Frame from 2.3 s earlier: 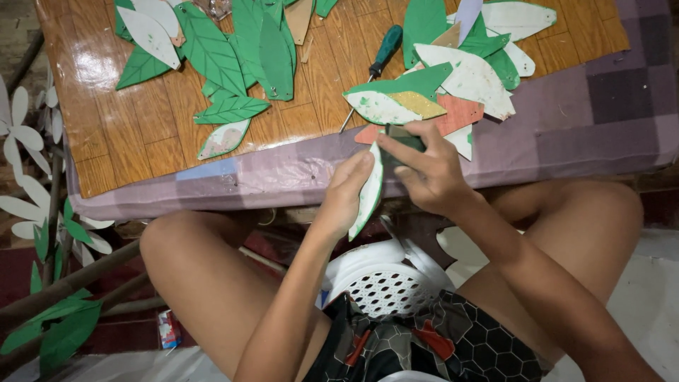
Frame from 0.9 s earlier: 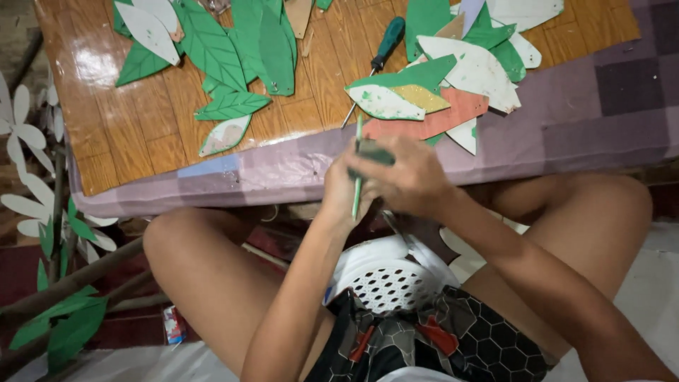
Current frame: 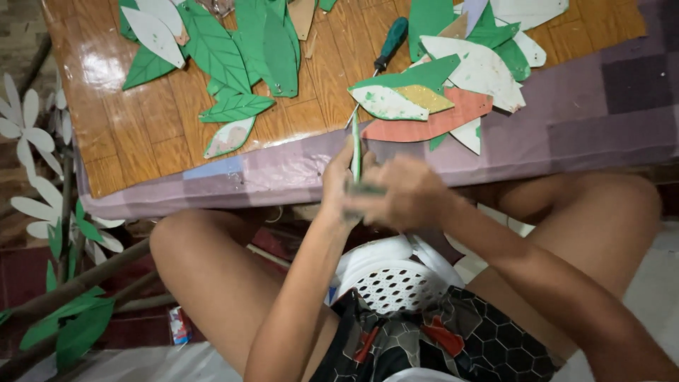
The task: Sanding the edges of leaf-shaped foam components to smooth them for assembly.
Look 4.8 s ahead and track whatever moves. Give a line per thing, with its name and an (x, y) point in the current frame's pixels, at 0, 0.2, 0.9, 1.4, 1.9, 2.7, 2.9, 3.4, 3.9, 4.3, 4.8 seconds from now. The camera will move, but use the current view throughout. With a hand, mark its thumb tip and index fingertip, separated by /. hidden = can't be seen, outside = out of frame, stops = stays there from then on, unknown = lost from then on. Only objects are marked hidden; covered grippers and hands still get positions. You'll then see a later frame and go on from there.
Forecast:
white foam leaf with green edge and specks: (356, 154) (378, 188) (382, 85) stops
small green veined foam leaf: (238, 108) (238, 108) (238, 108) (242, 98) (366, 174) (371, 181) (364, 173) (377, 181) (387, 170) (385, 157) (389, 162)
dark folded sandpaper: (363, 197) (405, 109) (489, 70) (466, 82) (400, 129) (394, 129) (374, 167) (402, 120) (464, 82) (433, 97) (412, 113)
left hand: (354, 138)/(354, 161) (378, 156)/(384, 178) (330, 102)/(307, 100) (241, 108)/(232, 108) (365, 145)/(366, 167) (373, 148)/(377, 168) (364, 151)/(377, 158) (378, 153)/(381, 167) (377, 156)/(377, 171) (373, 151)/(384, 156) (383, 155)/(387, 158)
right hand: (364, 228)/(337, 203) (397, 124)/(385, 102) (484, 78)/(490, 37) (461, 90)/(463, 53) (393, 149)/(380, 119) (386, 150)/(369, 126) (369, 183)/(347, 166) (398, 145)/(376, 110) (462, 99)/(451, 62) (419, 120)/(409, 91) (426, 119)/(402, 101)

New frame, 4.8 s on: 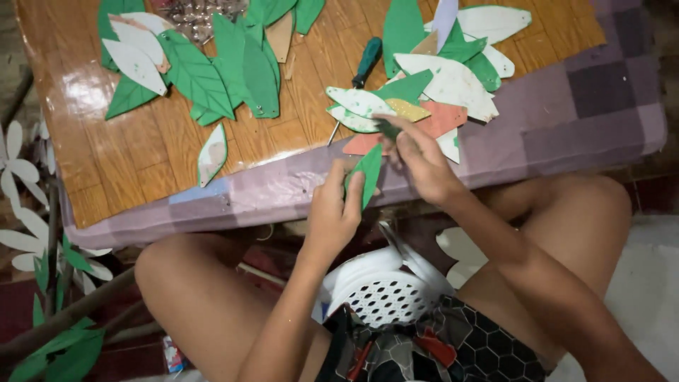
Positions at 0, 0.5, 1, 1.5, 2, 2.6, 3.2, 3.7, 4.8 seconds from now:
small green veined foam leaf: (366, 178) (372, 173) (371, 173) (371, 172) (366, 174) (356, 176) (353, 199) (354, 198) (362, 198)
dark folded sandpaper: (388, 129) (388, 139) (387, 139) (390, 141) (395, 139) (375, 146) (372, 153) (376, 148) (387, 141)
left hand: (361, 171)/(367, 174) (365, 173)/(368, 176) (366, 174)/(365, 175) (366, 174)/(365, 174) (362, 172)/(364, 172) (367, 174)/(356, 177) (348, 165)/(366, 179) (359, 166)/(366, 184) (364, 168)/(370, 197)
right hand: (401, 135)/(379, 118) (395, 144)/(373, 146) (390, 147)/(374, 155) (383, 160)/(376, 157) (413, 124)/(382, 145) (384, 152)/(385, 143) (369, 170)/(356, 142) (375, 164)/(362, 142) (381, 161)/(370, 136)

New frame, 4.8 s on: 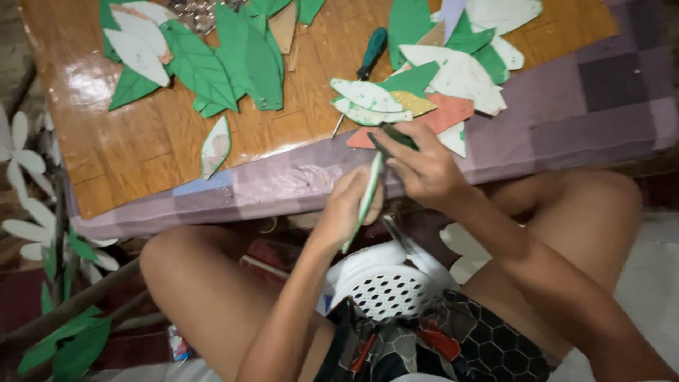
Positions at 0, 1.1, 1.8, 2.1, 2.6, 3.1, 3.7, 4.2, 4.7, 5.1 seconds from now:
small green veined foam leaf: (367, 196) (370, 198) (360, 204) (348, 192) (345, 195) (349, 201) (343, 197) (337, 187) (335, 189) (342, 200)
dark folded sandpaper: (394, 139) (389, 143) (381, 150) (354, 199) (356, 191) (358, 179) (355, 189) (345, 218) (344, 223) (350, 209)
left hand: (370, 166)/(375, 196) (364, 170)/(379, 191) (357, 167)/(374, 188) (342, 164)/(351, 169) (344, 164)/(347, 166) (343, 167)/(359, 175) (339, 164)/(350, 171) (335, 169)/(345, 180) (337, 166)/(345, 174) (344, 172)/(354, 185)
right hand: (387, 159)/(377, 134) (384, 162)/(371, 137) (374, 171)/(361, 149) (354, 218)/(339, 200) (351, 212)/(337, 195) (355, 202)/(340, 179) (349, 214)/(337, 194) (349, 238)/(330, 225) (346, 243)/(328, 227) (347, 231)/(331, 214)

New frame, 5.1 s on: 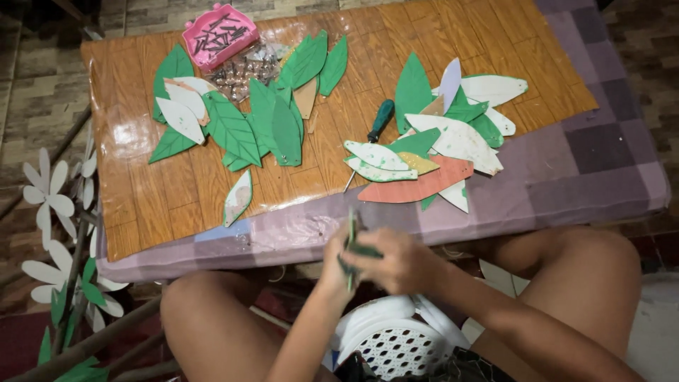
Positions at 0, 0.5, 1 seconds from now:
small green veined foam leaf: (351, 246) (347, 234) (334, 233)
dark folded sandpaper: (359, 255) (355, 260) (349, 266)
left hand: (353, 219)/(362, 232) (350, 215)/(355, 227) (333, 206)/(338, 226)

